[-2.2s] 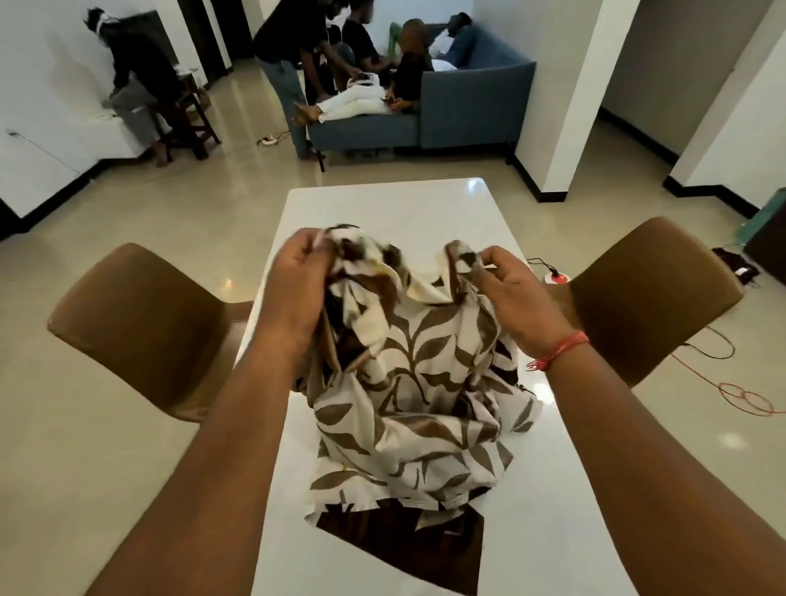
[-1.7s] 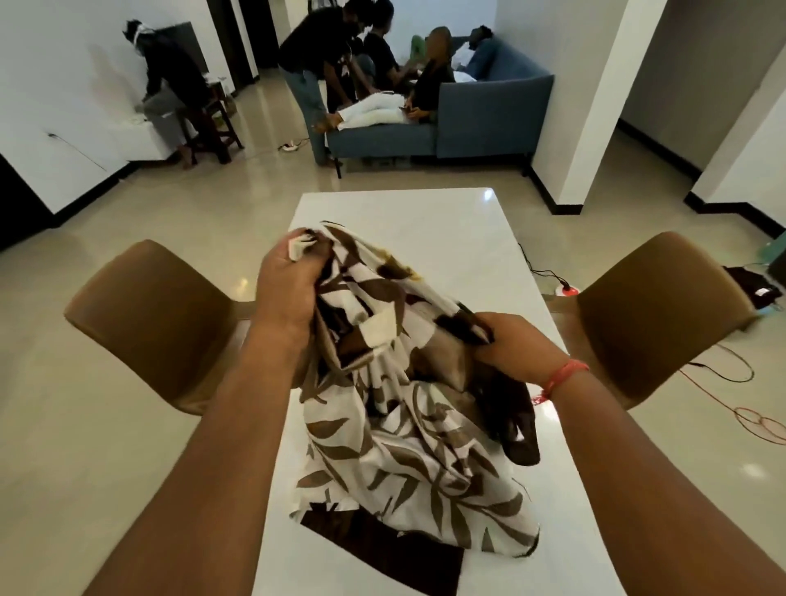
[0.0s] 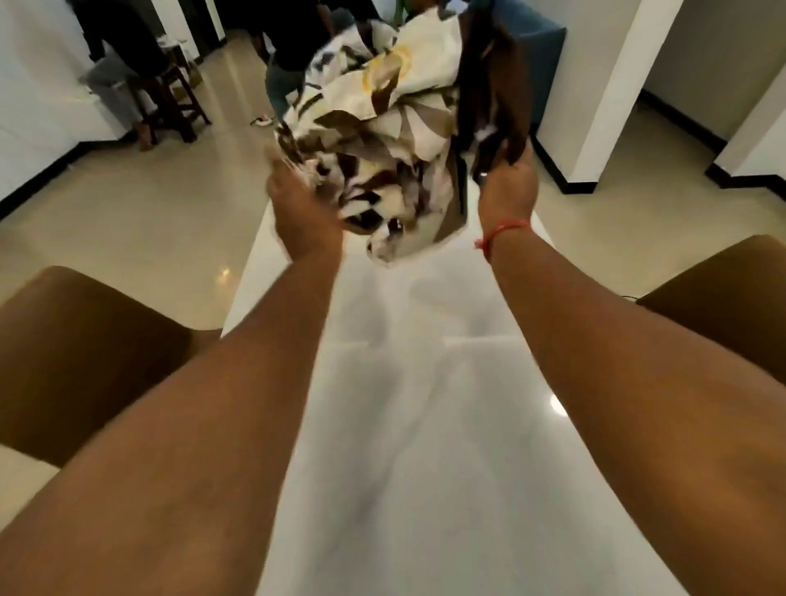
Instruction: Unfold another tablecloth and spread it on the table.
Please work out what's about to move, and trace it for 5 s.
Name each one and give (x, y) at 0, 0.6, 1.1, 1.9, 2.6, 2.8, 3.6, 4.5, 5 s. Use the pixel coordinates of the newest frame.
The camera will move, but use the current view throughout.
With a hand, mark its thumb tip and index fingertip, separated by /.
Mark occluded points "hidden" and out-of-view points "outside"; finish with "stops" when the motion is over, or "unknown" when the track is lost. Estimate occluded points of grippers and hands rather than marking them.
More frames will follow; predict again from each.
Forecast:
brown and white leaf-patterned tablecloth: (399, 129) (402, 320) (411, 468) (415, 449) outside outside outside outside outside
left hand: (332, 177)/(292, 154) (196, 487)/(195, 489) outside outside outside outside outside outside outside
right hand: (506, 148)/(506, 130) (618, 472)/(605, 439) outside outside outside outside outside outside outside

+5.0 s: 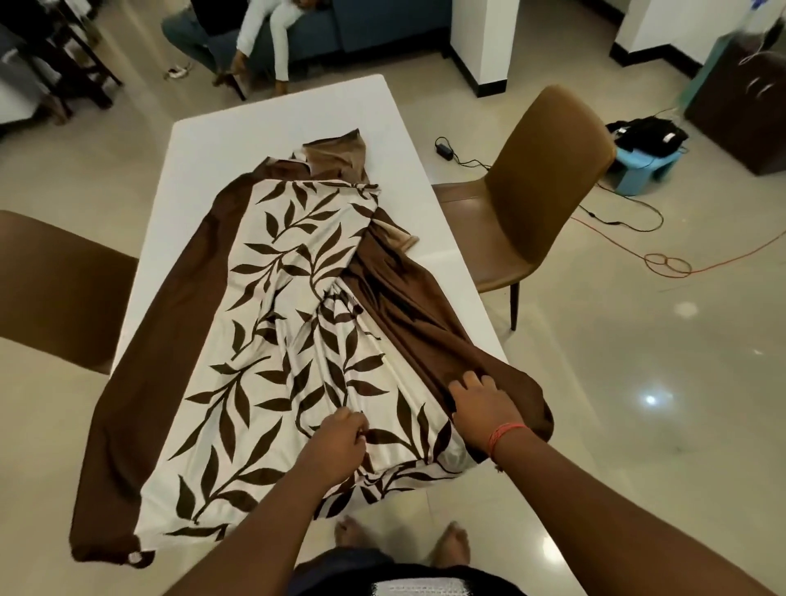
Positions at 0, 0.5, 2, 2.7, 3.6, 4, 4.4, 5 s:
brown and white leaf-patterned tablecloth: (301, 344) (324, 338) hidden hidden hidden hidden hidden (272, 196)
left hand: (361, 434)/(369, 426) (289, 454)/(282, 418) outside outside outside (36, 104)/(48, 95) (116, 69)/(129, 60) (218, 45)/(237, 40)
right hand: (460, 406)/(454, 390) (362, 412)/(361, 395) outside outside outside (42, 104)/(79, 105) (123, 73)/(155, 77) (218, 52)/(245, 64)

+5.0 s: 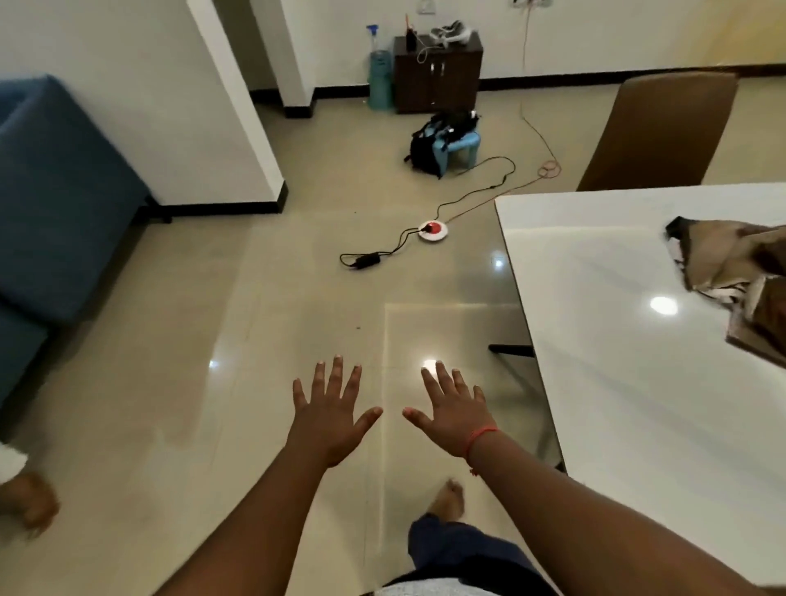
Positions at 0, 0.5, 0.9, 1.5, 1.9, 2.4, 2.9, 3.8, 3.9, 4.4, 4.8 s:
brown and white leaf-patterned tablecloth: (743, 276) (743, 276) (743, 276) outside outside (784, 44) (745, 116) outside outside outside outside
left hand: (377, 406)/(356, 363) (514, 274)/(512, 245) (585, 236)/(595, 228) (603, 222)/(604, 218) (644, 216)/(665, 192) (607, 163)/(614, 171) (546, 177)/(534, 185) (656, 245)/(674, 226) (663, 251)/(684, 230) (718, 262)/(736, 265) (642, 262)/(653, 267)
right hand: (407, 407)/(426, 365) (530, 285)/(555, 275) (620, 262)/(646, 289) (682, 267)/(693, 270) (677, 234)/(674, 227) (632, 166)/(653, 156) (583, 247)/(579, 255) (758, 352)/(742, 353) outside/(760, 423) (712, 329)/(763, 340) (711, 293)/(701, 293)

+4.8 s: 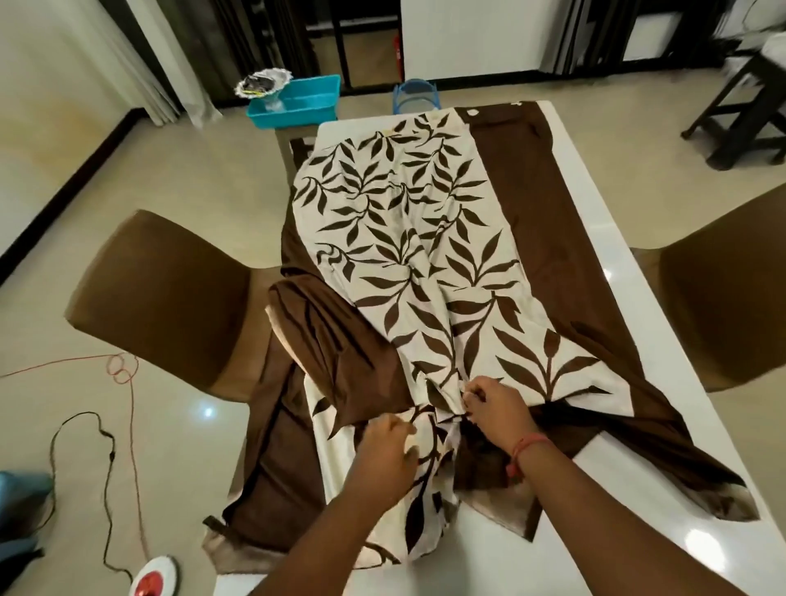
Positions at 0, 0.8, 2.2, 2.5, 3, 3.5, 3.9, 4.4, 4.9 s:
brown and white leaf-patterned tablecloth: (418, 307) (384, 384) (450, 415) (449, 404) (432, 367) (458, 367) (451, 382) (424, 341) (428, 292)
left hand: (418, 446)/(419, 427) (360, 562)/(354, 567) outside/(446, 579) (462, 549)/(463, 524) (544, 479)/(525, 439) (663, 428)/(630, 381) (667, 419)/(626, 386) (570, 272)/(535, 262) (558, 205)/(523, 203)
right hand: (468, 389)/(466, 396) outside outside/(636, 593) outside (679, 537)/(671, 494) (730, 460)/(720, 428) (718, 374)/(705, 368) (562, 243)/(543, 225) (569, 193)/(558, 175)

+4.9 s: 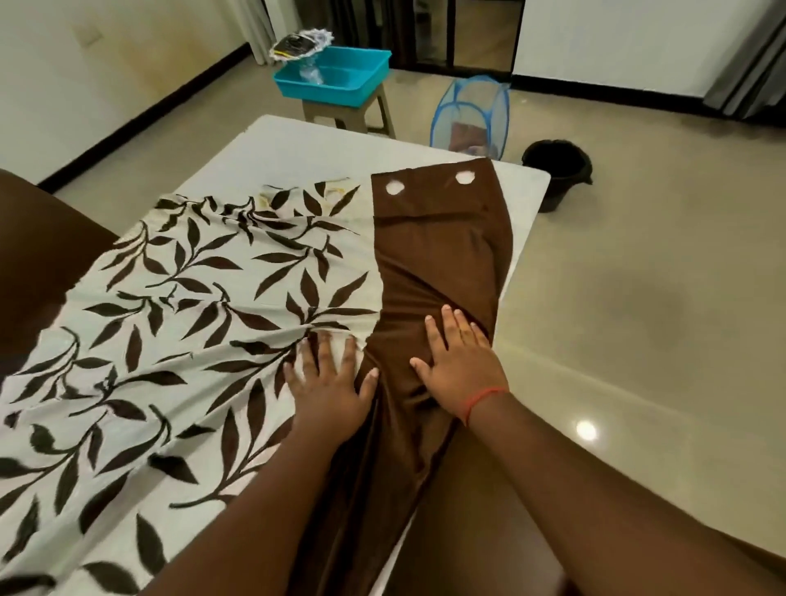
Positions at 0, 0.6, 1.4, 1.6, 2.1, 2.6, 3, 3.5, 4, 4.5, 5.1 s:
brown and white leaf-patterned tablecloth: (233, 381) (217, 416) (213, 456) (191, 463) (263, 403) (263, 403) (263, 403) (263, 403) (263, 403) (263, 403) (263, 396)
left hand: (373, 370)/(348, 336) (310, 524)/(294, 473) outside outside outside outside outside (646, 143)/(586, 156) (457, 90)/(418, 123) (391, 130)/(368, 149) (349, 180)/(341, 189)
right hand: (414, 355)/(431, 313) (342, 476)/(342, 422) outside outside outside outside outside (671, 132)/(630, 112) (478, 102)/(448, 95) (382, 83)/(353, 87) (293, 123)/(266, 132)

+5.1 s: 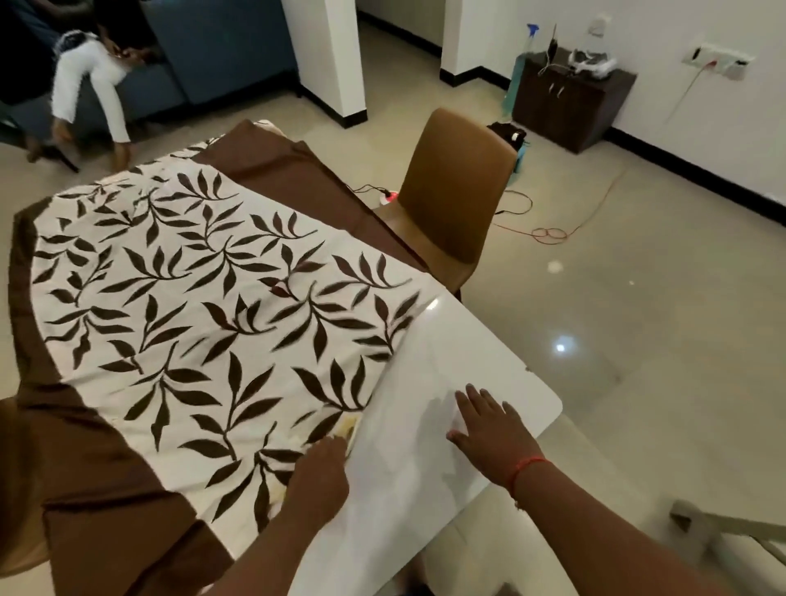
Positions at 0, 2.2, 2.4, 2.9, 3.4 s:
brown and white leaf-patterned tablecloth: (209, 326) (282, 381) (293, 376) (312, 340) (254, 308)
left hand: (333, 470)/(340, 458) (416, 581)/(412, 565) (472, 558)/(424, 526) (455, 526)/(416, 498) (234, 484)/(202, 474)
right hand: (452, 427)/(460, 387) (532, 438)/(504, 404) (542, 428)/(521, 395) (521, 440)/(507, 416) (357, 394)/(349, 366)

